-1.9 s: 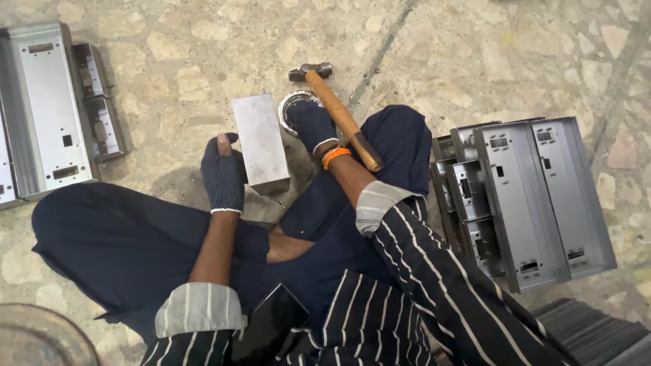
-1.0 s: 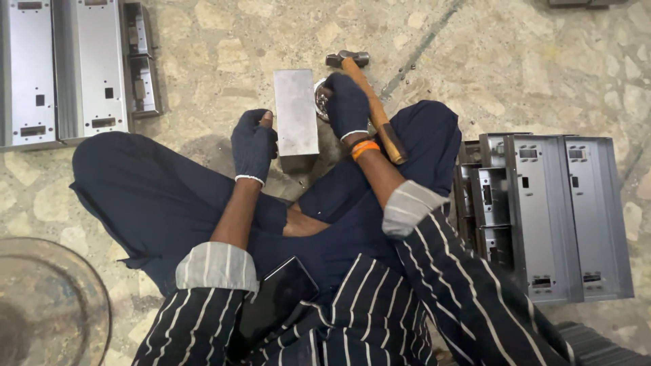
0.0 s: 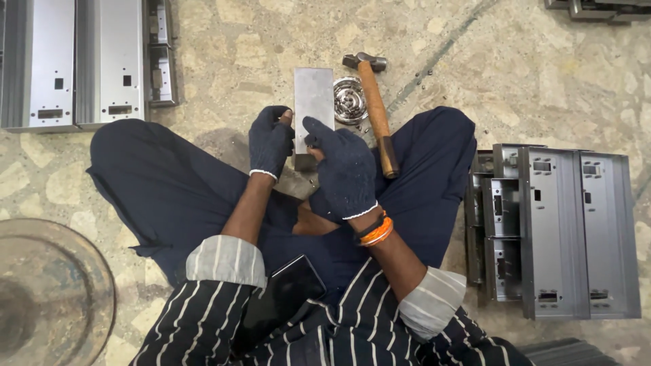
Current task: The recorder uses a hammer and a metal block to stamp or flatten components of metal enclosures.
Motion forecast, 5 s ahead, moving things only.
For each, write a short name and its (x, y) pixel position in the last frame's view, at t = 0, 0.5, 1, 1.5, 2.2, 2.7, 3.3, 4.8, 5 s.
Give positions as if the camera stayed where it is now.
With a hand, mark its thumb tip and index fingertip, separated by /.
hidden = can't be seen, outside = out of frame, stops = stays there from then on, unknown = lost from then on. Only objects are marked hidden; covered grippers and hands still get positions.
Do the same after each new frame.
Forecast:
long metal enclosure with cutouts: (114, 49) (114, 49) (114, 49) (114, 49) (114, 49) (136, 46) (268, 28) (320, 56) (319, 57)
left hand: (290, 113)/(290, 114) (289, 111)/(290, 113) (289, 111)/(290, 113) (290, 111)/(291, 113) (213, 89)/(168, 54) (197, 95)/(185, 91) (233, 109)/(242, 89) (296, 97)/(294, 88) (296, 98)/(294, 87)
right hand: (311, 150)/(307, 123) (336, 148)/(336, 137) (331, 148)/(337, 126) (328, 148)/(336, 125) (303, 192)/(282, 166) (302, 171)/(291, 157) (311, 142)/(322, 109) (340, 148)/(359, 118) (340, 149)/(358, 119)

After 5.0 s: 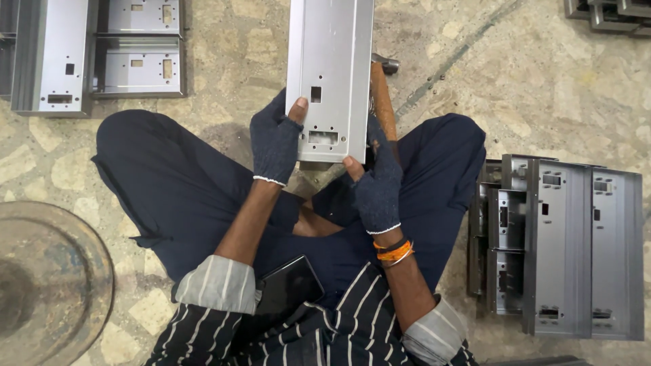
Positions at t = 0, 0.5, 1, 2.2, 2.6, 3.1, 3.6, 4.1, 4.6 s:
wooden-handled hammer: (384, 106) (384, 106) (384, 106) (384, 106) (384, 106) (385, 106) (417, 152) (358, 204) (369, 200)
right hand: (346, 156)/(367, 126) (344, 153)/(368, 124) (347, 155)/(368, 124) (347, 153)/(369, 120) (358, 149)/(369, 127) (381, 119)/(391, 97) (395, 177)/(415, 151) (351, 218)/(368, 187) (355, 217)/(372, 191)

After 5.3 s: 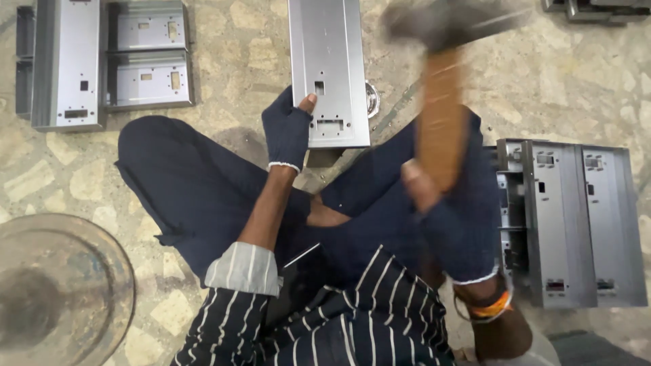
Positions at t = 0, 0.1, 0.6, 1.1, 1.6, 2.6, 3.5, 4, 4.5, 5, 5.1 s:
wooden-handled hammer: (439, 137) (497, 139) (492, 141) (432, 141) (390, 147) (410, 105) (378, 91) stops
long metal enclosure with cutouts: (327, 59) (326, 58) (325, 58) (323, 61) (323, 62) (294, 61) (255, 65) stops
left hand: (311, 96)/(308, 86) (313, 96)/(309, 89) (311, 97)/(307, 88) (308, 95)/(307, 90) (309, 94)/(308, 87) (274, 105)/(294, 101) (262, 124)/(290, 115) (263, 123)/(291, 117) (267, 120)/(292, 117) stops
right hand: (400, 173)/(424, 137) (438, 159)/(457, 149) (429, 154)/(447, 140) (396, 163)/(420, 131) (374, 167)/(397, 134) (395, 106)/(400, 94) (354, 108)/(349, 100) (342, 107)/(344, 100) (346, 102)/(347, 97) (355, 88)/(359, 83) (357, 97)/(363, 91)

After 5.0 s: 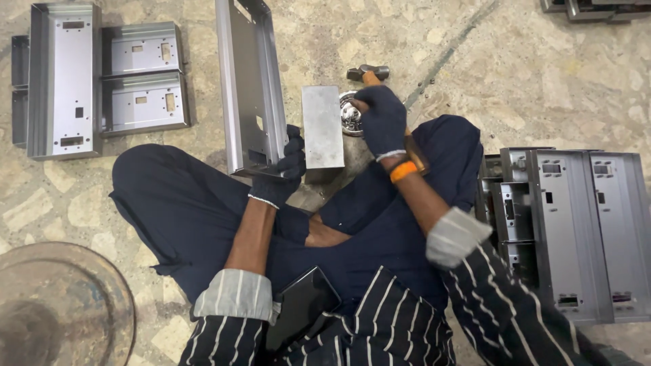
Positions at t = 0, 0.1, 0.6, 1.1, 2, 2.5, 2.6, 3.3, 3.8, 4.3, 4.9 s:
long metal enclosure with cutouts: (250, 83) (250, 81) (251, 86) (253, 87) (249, 90) (294, 96) (311, 92) (326, 90) stops
left hand: (263, 137)/(289, 135) (262, 137)/(289, 133) (255, 142)/(291, 132) (256, 144)/(289, 132) (267, 134)/(288, 132) (281, 127)/(287, 115) (293, 126)/(292, 110) (308, 122)/(302, 106) stops
right hand: (354, 102)/(358, 98) (356, 113)/(361, 108) (323, 167)/(318, 139) (357, 160)/(363, 158) (338, 166)/(340, 141) (366, 156)/(357, 146) (360, 159)/(354, 142) (358, 157)/(359, 150) stops

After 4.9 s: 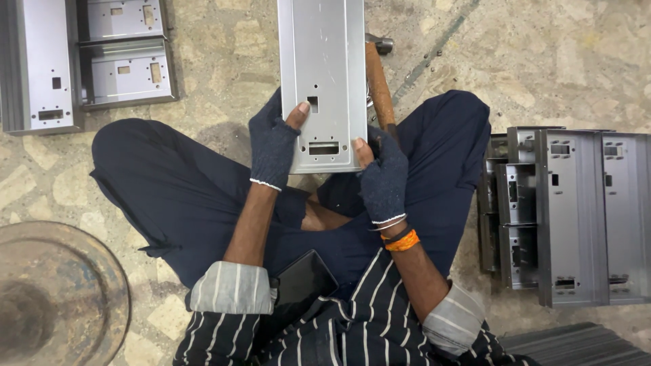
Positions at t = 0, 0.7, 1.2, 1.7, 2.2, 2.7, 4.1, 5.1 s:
wooden-handled hammer: (380, 94) (376, 88) (419, 95) (396, 187) (392, 182) (387, 181) (356, 189) (382, 186)
right hand: (359, 140)/(361, 132) (371, 113)/(379, 90) (398, 132)/(440, 78) (372, 204)/(395, 173) (368, 200)/(387, 178) (365, 200)/(383, 175) (342, 201)/(356, 187) (367, 198)/(382, 192)

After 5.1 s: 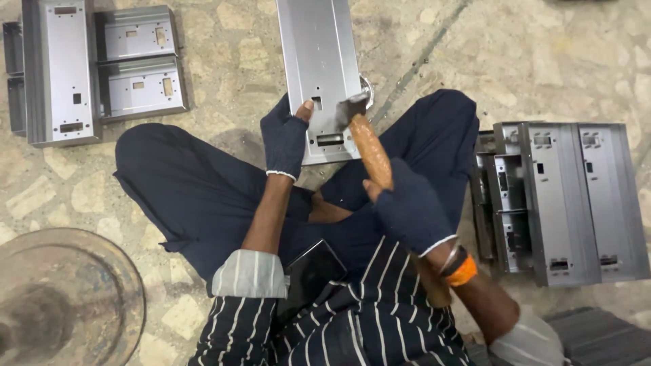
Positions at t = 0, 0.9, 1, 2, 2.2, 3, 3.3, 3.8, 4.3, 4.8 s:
wooden-handled hammer: (380, 173) (414, 158) (412, 134) (393, 82) stops
long metal enclosure with cutouts: (319, 69) (326, 66) (322, 73) (232, 82) (236, 81) (243, 79) (242, 79) (240, 84) stops
left hand: (309, 103)/(303, 91) (306, 103)/(304, 94) (297, 109)/(304, 102) (258, 113)/(283, 110) (254, 112)/(284, 115) (260, 112)/(285, 123) (258, 114)/(286, 120) (254, 113)/(289, 116) stops
right hand: (367, 184)/(381, 178) (396, 157)/(403, 164) (399, 134)/(406, 128) (355, 97)/(350, 96) (349, 93)/(345, 86) (346, 97)/(344, 93) (347, 98)/(346, 88) (357, 143)/(357, 135) (317, 137)/(303, 115) (352, 141)/(365, 137)

